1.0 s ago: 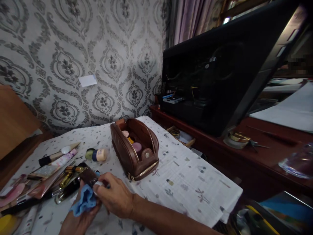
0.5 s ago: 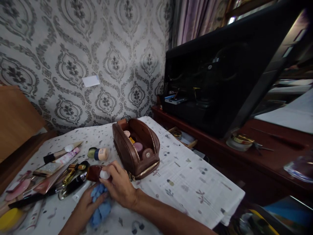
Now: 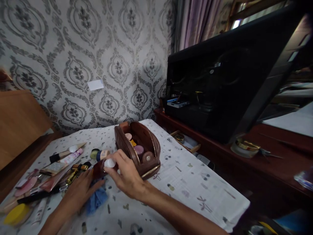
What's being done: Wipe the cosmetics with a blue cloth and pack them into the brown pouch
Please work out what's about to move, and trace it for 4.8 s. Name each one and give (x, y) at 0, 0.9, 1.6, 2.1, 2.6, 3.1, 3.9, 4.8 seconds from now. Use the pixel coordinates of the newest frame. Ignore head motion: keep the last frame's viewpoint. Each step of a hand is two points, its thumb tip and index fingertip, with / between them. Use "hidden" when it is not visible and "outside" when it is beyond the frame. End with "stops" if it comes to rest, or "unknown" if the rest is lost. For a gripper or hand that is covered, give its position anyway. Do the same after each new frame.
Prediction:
brown bottle with white cap: (102, 168) (136, 127) (132, 131) (133, 133) (134, 133) (134, 133) (132, 131) (132, 131)
right hand: (106, 168)/(105, 164) (139, 122)/(136, 120) (132, 126)/(129, 125) (133, 127)/(129, 127) (134, 128)/(131, 127) (134, 128)/(130, 128) (144, 129)/(142, 131) (132, 129)/(132, 131)

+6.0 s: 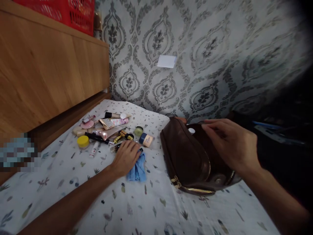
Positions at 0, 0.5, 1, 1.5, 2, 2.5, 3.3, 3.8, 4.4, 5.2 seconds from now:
blue cloth: (138, 168) (134, 163) (141, 178) (138, 162) (147, 165) (142, 158) (139, 156) (134, 171) (142, 164) (141, 166)
black bottle with silver cap: (116, 149) (128, 145) (148, 161) (147, 169) (144, 173) (151, 163) (147, 166) (151, 164) (145, 167) (145, 168)
left hand: (140, 151)/(141, 148) (130, 148)/(126, 143) (150, 168)/(147, 158) (138, 164)/(141, 165) (151, 169)/(149, 164) (142, 172)/(146, 156) (142, 153)/(143, 151) (137, 172)/(143, 170) (144, 162)/(150, 158) (143, 164)/(147, 164)
right hand: (204, 125)/(202, 129) (138, 162)/(136, 158) (153, 158)/(149, 162) (157, 158)/(157, 168) (154, 159)/(155, 170) (163, 157)/(160, 165) (153, 161)/(154, 163) (154, 160)/(157, 162) (149, 164)/(150, 162) (148, 165)/(150, 163)

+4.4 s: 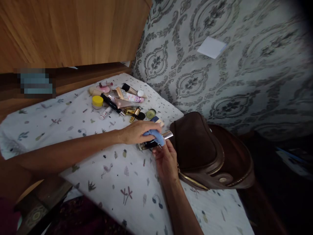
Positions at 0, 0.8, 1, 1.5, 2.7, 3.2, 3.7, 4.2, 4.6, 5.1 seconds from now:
blue cloth: (156, 136) (156, 136) (149, 146) (150, 138) (142, 133) (145, 133) (153, 136) (155, 144) (170, 149) (249, 163)
black bottle with silver cap: (154, 142) (153, 143) (159, 143) (154, 142) (149, 146) (147, 153) (156, 142) (162, 140) (193, 151) outside
left hand: (155, 137)/(163, 135) (155, 137)/(159, 139) (146, 145)/(148, 149) (145, 139)/(147, 141) (160, 134)/(151, 135) (159, 133)/(153, 136) (161, 143)/(164, 130) (158, 147)/(163, 135) (174, 146)/(171, 141) (237, 161)/(239, 155)
right hand: (161, 140)/(160, 140) (158, 140)/(158, 141) (163, 139)/(161, 143) (153, 142)/(156, 140) (144, 147)/(145, 140) (148, 148)/(145, 147) (159, 142)/(159, 137) (186, 139)/(177, 137) (248, 157)/(239, 152) outside

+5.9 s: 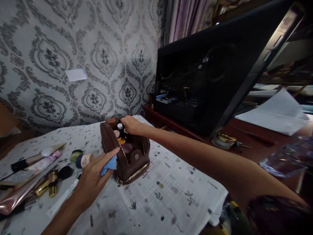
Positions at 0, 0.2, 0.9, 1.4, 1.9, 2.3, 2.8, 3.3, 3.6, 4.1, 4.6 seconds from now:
blue cloth: (110, 164) (110, 165) (111, 166) (109, 172) (83, 195) (48, 184) (57, 197) (24, 191) (27, 190) (44, 193) (52, 200)
gold and black cosmetic tube: (53, 183) (53, 183) (53, 183) (53, 183) (53, 183) (59, 183) (67, 183) (66, 189) stops
shiny rose-gold tube: (21, 193) (21, 193) (21, 193) (21, 193) (21, 193) (21, 193) (21, 193) (37, 177) (43, 175) (64, 173) (76, 176)
left hand: (112, 163)/(119, 148) (112, 164)/(118, 148) (113, 166)/(118, 147) (109, 173)/(113, 152) (78, 197)/(85, 186) (46, 188)/(51, 173) (47, 203)/(64, 190) (22, 195)/(18, 182) (26, 194)/(26, 183) (51, 192)/(53, 183) (62, 198)/(65, 187)
right hand: (124, 126)/(122, 125) (124, 127)/(121, 124) (122, 126)/(120, 125) (112, 130)/(117, 133) (89, 201)/(93, 205) (80, 196)/(74, 188) (84, 194)/(74, 183) (83, 197)/(73, 188) (84, 197)/(74, 187) (85, 192)/(76, 182) (81, 182)/(80, 178)

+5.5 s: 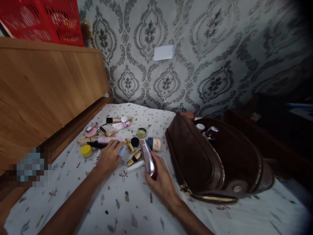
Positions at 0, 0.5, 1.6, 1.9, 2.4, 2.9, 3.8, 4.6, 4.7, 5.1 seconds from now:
blue cloth: (121, 151) (118, 152) (120, 157) (121, 158) (123, 155) (109, 142) (120, 157) (117, 155) (117, 154) (120, 154)
shiny rose-gold tube: (148, 159) (148, 158) (151, 159) (151, 160) (151, 159) (151, 158) (152, 158) (162, 152) stops
slim black tube: (97, 145) (97, 145) (97, 145) (97, 145) (97, 145) (113, 152) (124, 165) (120, 166) (119, 167) (120, 169)
left hand: (118, 153)/(125, 145) (112, 153)/(117, 147) (118, 156)/(123, 148) (120, 156)/(125, 148) (124, 154)/(127, 147) (113, 140)/(113, 137) (126, 155)/(126, 154) (124, 153)/(122, 154) (123, 152)/(122, 154) (123, 152)/(125, 150)
right hand: (147, 171)/(149, 151) (149, 169)/(150, 152) (149, 176)/(152, 153) (149, 173)/(152, 153) (161, 160)/(157, 152) (155, 163)/(155, 153) (160, 160)/(157, 154) (170, 160)/(166, 151) (170, 159)/(165, 151) (168, 160)/(167, 148)

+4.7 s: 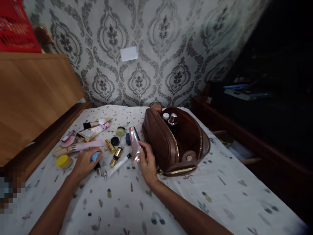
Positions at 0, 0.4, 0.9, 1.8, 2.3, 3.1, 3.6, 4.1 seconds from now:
blue cloth: (95, 156) (99, 155) (131, 142) (118, 150) (118, 152) (125, 160) (113, 172) (111, 182)
shiny rose-gold tube: (135, 144) (136, 142) (137, 142) (143, 143) stops
slim black tube: (98, 168) (97, 169) (104, 154) stops
peach jar with navy lid: (129, 139) (129, 139) (129, 140) (129, 143) (128, 146) (129, 159) (120, 165) (118, 170)
left hand: (101, 153)/(102, 155) (102, 152)/(104, 150) (128, 145)/(136, 132) (129, 145)/(128, 136) (131, 143)/(127, 136) (128, 149)/(128, 146) (125, 144)/(126, 148) (123, 150)/(122, 155)
right hand: (142, 149)/(138, 142) (140, 149)/(140, 140) (140, 150)/(140, 139) (135, 157)/(131, 145) (132, 161)/(133, 142) (122, 166)/(129, 153) (115, 179)/(121, 156) (114, 185)/(119, 159)

